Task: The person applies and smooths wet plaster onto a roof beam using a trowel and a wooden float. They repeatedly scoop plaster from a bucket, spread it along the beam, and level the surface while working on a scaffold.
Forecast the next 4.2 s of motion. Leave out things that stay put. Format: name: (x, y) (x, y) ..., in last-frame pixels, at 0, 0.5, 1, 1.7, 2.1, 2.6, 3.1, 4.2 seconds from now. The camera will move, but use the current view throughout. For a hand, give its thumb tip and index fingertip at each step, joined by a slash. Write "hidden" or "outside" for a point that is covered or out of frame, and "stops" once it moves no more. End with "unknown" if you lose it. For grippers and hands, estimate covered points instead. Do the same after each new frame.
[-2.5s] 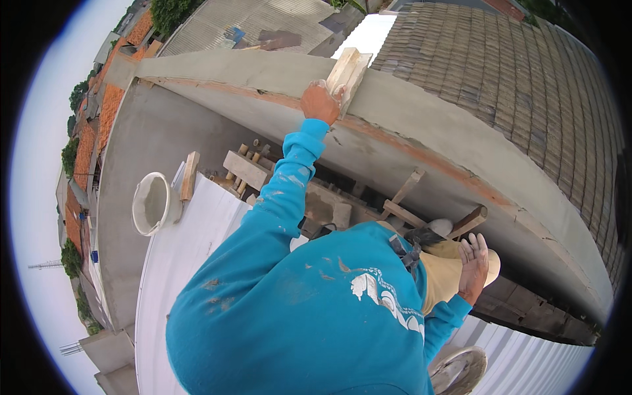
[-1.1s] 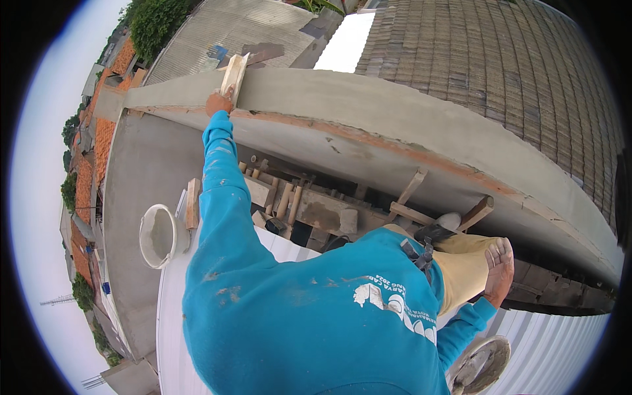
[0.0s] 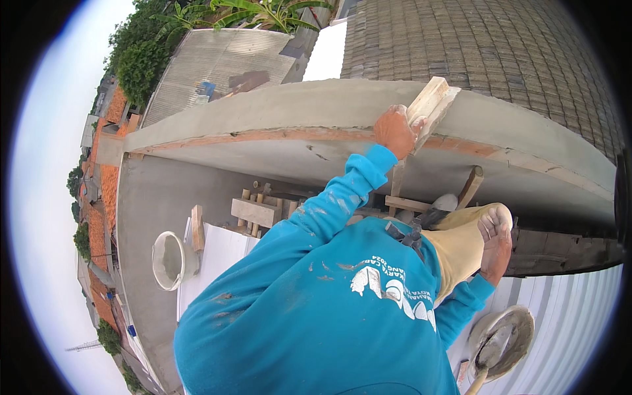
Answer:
wooden plastering float: (425, 114) (238, 104) (352, 97) (485, 127) (540, 167) (515, 158) (506, 148) (535, 283)
steel trowel with wooden handle: (488, 359) (488, 359) (488, 359) (488, 359) (488, 359) (488, 359) (489, 354) (527, 351)
left hand: (417, 119)/(398, 115) (244, 105)/(232, 118) (353, 104)/(334, 109) (487, 135)/(469, 128) (522, 166)/(526, 166) (492, 143)/(507, 151) (494, 137)/(508, 148) (535, 262)/(536, 275)
right hand: (509, 224)/(498, 210) (508, 231)/(499, 218) (501, 222)/(491, 210) (512, 237)/(500, 221) (513, 277)/(506, 261) (503, 365)/(507, 368) (474, 379)/(478, 385) (484, 368)/(498, 379)

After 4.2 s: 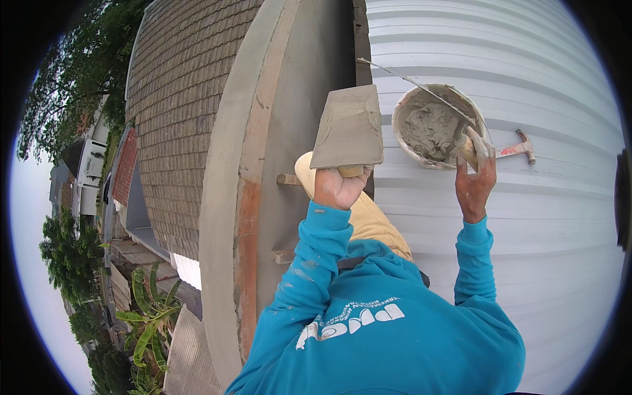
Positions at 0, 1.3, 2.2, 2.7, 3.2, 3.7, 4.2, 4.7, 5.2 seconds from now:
wooden plastering float: (349, 128) (383, 111) (275, 217) (217, 335) outside (237, 393) (242, 393) (242, 388) (235, 367)
steel trowel with wooden handle: (434, 99) (399, 168) (452, 137) (436, 151) stops
left hand: (324, 139)/(340, 129) (365, 142)/(379, 129) (272, 237)/(278, 219) (218, 345)/(220, 335) outside (234, 394)/outside (234, 392)/outside (233, 384)/outside (226, 362)/(235, 375)
right hand: (462, 155)/(471, 132) (448, 176)/(444, 157) (485, 141)/(490, 126) (432, 92)/(437, 79) (309, 114)/(307, 97) (322, 116)/(321, 100) (321, 132)/(322, 117) (314, 140)/(316, 128) (293, 163)/(296, 151)

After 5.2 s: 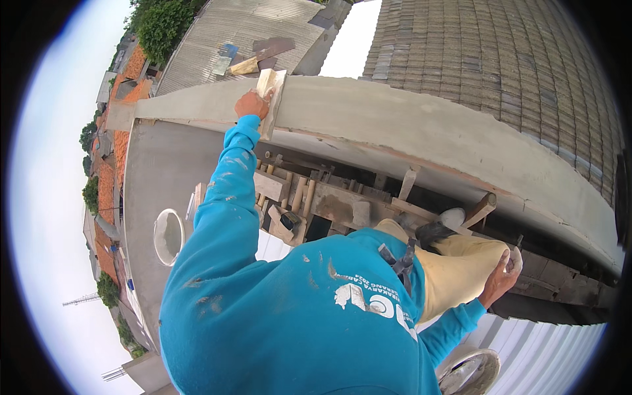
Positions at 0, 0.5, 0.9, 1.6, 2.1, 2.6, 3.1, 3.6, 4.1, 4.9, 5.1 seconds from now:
wooden plastering float: (267, 101) (364, 111) (386, 92) (279, 96) (373, 106) (531, 199) (246, 96) (372, 105) (541, 194) (450, 224) (479, 244)
left hand: (273, 91)/(255, 98) (378, 108)/(353, 103) (393, 94)/(365, 86) (285, 85)/(267, 95) (385, 96)/(359, 98) (532, 199)/(522, 172) (253, 84)/(238, 96) (383, 94)/(357, 96) (548, 199)/(538, 184) (456, 199)/(464, 200) (423, 184)/(425, 190)
right hand: (509, 252)/(516, 251) (507, 243)/(512, 241) (508, 251)/(514, 249) (504, 246)/(510, 244) (501, 240)/(506, 239) (505, 246)/(510, 243) (504, 246)/(507, 243) (502, 241)/(506, 239) (505, 241)/(509, 239) (449, 246)/(443, 226) (481, 266)/(478, 246)

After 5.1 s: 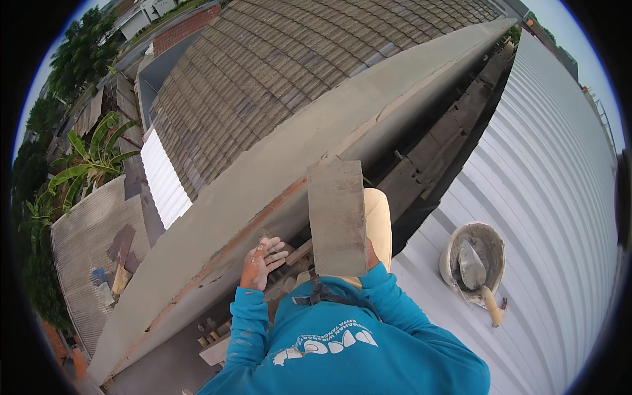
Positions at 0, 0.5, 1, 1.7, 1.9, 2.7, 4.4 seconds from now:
wooden plastering float: (337, 219) (437, 87) (402, 73) (279, 158) (226, 220) (402, 83) (231, 220)
left hand: (263, 241)/(274, 240) (205, 279)/(207, 281) (211, 289)/(208, 280) (224, 276)/(217, 263) (224, 273)/(216, 260) (215, 284)/(210, 272) (215, 282)/(211, 268)
right hand: (356, 226)/(339, 219) (435, 82)/(440, 91) (395, 70)/(410, 69) (277, 160)/(291, 148) (227, 223)/(230, 206) (393, 79)/(408, 77) (235, 218)/(237, 204)

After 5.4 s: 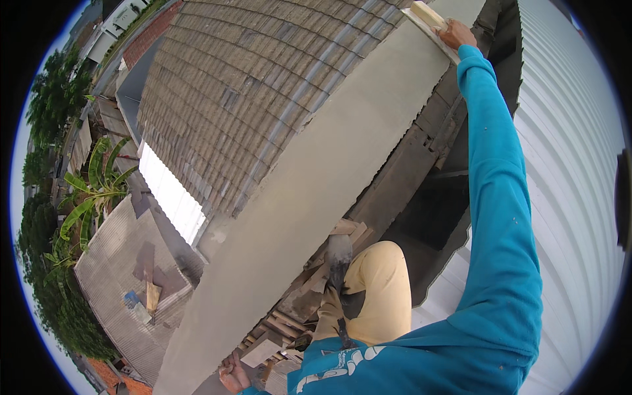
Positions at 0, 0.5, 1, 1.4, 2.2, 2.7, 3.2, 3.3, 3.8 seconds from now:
wooden plastering float: (434, 30) (370, 112) (319, 182) (281, 196) (275, 245) (219, 323) (320, 318) (356, 301) (360, 293)
left hand: (231, 367)/(222, 354) (231, 370)/(224, 360) (237, 367)/(232, 362) (237, 363)/(234, 359) (236, 359)/(229, 343) (232, 352)/(226, 338) (265, 355)/(263, 336) (263, 323)/(249, 299) (286, 232)/(254, 197)
right hand: (431, 28)/(443, 24) (392, 110)/(394, 82) (345, 176)/(347, 146) (302, 207)/(309, 181) (292, 251)/(295, 225) (233, 327)/(224, 314) (317, 331)/(320, 301) (353, 307)/(351, 282) (369, 295)/(360, 273)

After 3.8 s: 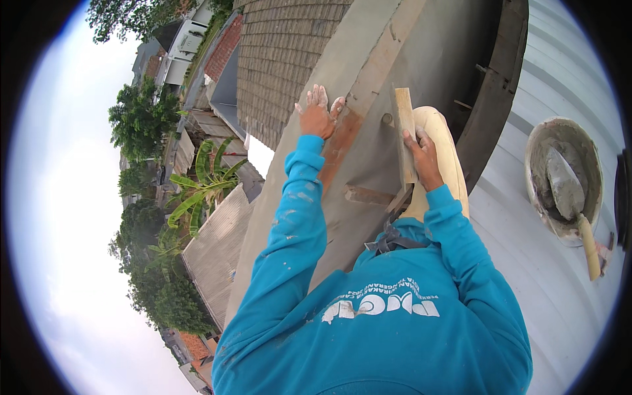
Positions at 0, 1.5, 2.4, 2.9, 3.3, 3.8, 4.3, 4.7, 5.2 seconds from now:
wooden plastering float: (405, 140) (566, 182) (597, 160) (560, 95) (377, 60) (338, 136) (351, 51) (305, 167) (332, 95)
left hand: (343, 102)/(320, 87) (324, 196)/(317, 185) (318, 250)/(310, 254) (272, 270)/(277, 270) (265, 274)/(268, 271) stops
right hand: (405, 131)/(405, 127) (572, 186)/(570, 173) (597, 174)/(595, 167) (564, 118)/(554, 111) (373, 57)/(373, 48) (348, 132)/(341, 107) (349, 55)/(353, 40) (309, 162)/(309, 142) (333, 100)/(339, 85)

